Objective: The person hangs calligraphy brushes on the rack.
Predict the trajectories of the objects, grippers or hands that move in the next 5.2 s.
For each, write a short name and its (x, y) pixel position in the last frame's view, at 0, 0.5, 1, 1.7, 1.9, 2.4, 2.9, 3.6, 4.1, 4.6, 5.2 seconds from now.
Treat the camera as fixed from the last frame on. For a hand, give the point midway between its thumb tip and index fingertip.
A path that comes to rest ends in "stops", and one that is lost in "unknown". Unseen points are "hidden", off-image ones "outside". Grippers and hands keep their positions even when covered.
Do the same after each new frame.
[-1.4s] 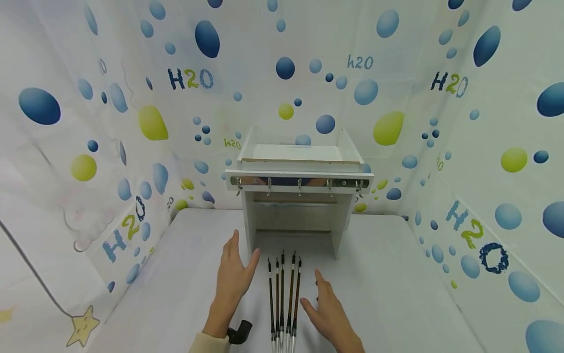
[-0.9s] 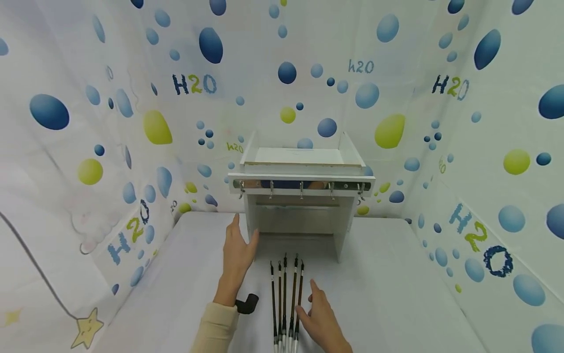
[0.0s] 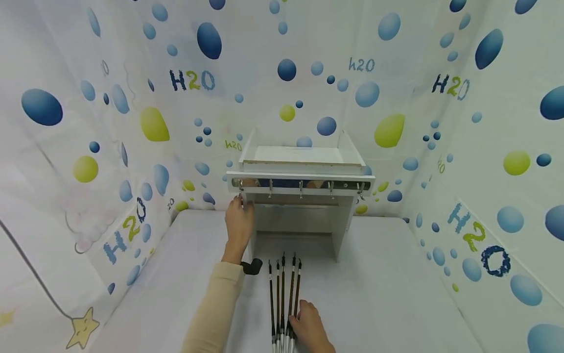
reddish-brown calligraphy brush: (296, 305) (296, 306) (296, 305) (310, 293) (318, 290) (336, 273) (348, 257) (346, 255) (348, 252) (349, 251) (351, 247)
right hand: (288, 309) (287, 314) (287, 314) (301, 301) (309, 296) (327, 282) (337, 268) (337, 264) (339, 262) (340, 262) (342, 258)

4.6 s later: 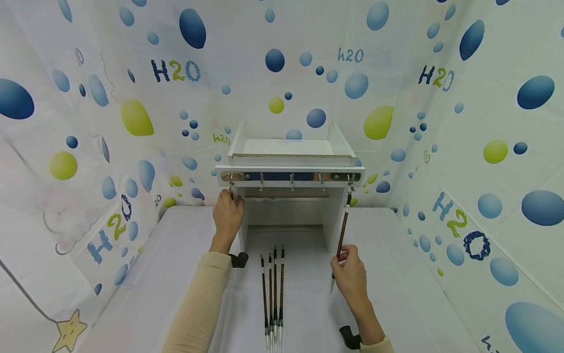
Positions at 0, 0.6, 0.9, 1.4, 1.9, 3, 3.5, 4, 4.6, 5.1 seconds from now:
reddish-brown calligraphy brush: (340, 242) (342, 239) (343, 234) (342, 228) stops
right hand: (332, 253) (333, 249) (334, 245) (332, 241) (331, 240) (321, 238) (303, 251) (291, 265) (283, 282) (279, 291)

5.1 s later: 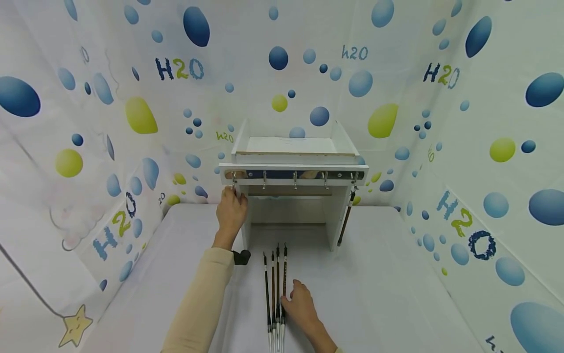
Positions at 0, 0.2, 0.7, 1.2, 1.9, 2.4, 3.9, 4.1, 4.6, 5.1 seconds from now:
brown calligraphy brush: (285, 293) (285, 293) (285, 293) (284, 294) (288, 291) (293, 287) (314, 263) (315, 261) (316, 251) (317, 248)
right hand: (282, 289) (280, 291) (278, 295) (277, 296) (281, 291) (286, 287) (306, 267) (307, 264) (308, 257) (308, 255)

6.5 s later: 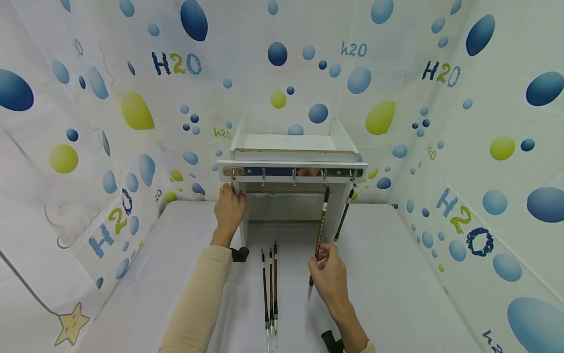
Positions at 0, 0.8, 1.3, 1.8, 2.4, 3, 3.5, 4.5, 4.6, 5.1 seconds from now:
brown calligraphy brush: (318, 247) (319, 248) (319, 248) (317, 248) (317, 247) (318, 242) (319, 235) (319, 229) stops
right hand: (309, 252) (311, 253) (309, 254) (309, 254) (308, 253) (309, 250) (310, 245) (311, 238) (312, 235) (332, 211)

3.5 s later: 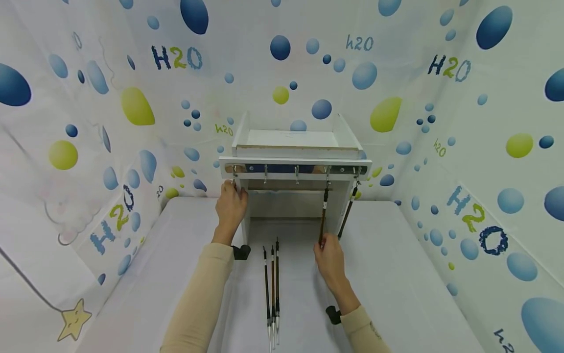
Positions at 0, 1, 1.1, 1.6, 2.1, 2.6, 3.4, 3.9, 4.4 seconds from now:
left hand: (232, 187) (232, 187) (232, 187) (231, 187) (232, 188) (232, 188) (231, 186) (234, 187) (239, 225)
right hand: (312, 242) (313, 235) (315, 233) (335, 209) (354, 175) (353, 165) stops

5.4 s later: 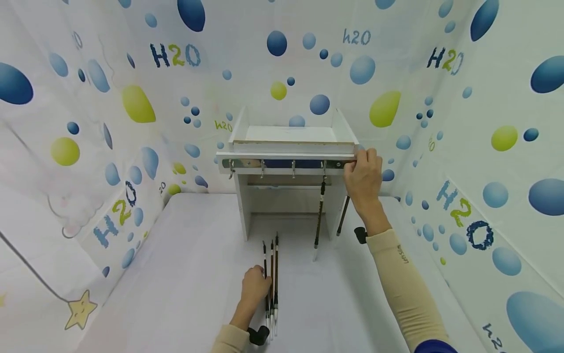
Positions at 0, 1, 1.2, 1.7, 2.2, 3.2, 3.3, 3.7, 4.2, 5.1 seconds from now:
dark thin calligraphy brush: (266, 285) (263, 282) (262, 277) (265, 262) (270, 245) (281, 233) (281, 233) (280, 232) (281, 230) (284, 228)
left hand: (259, 274) (257, 273) (255, 268) (259, 254) (265, 242) (277, 226) stops

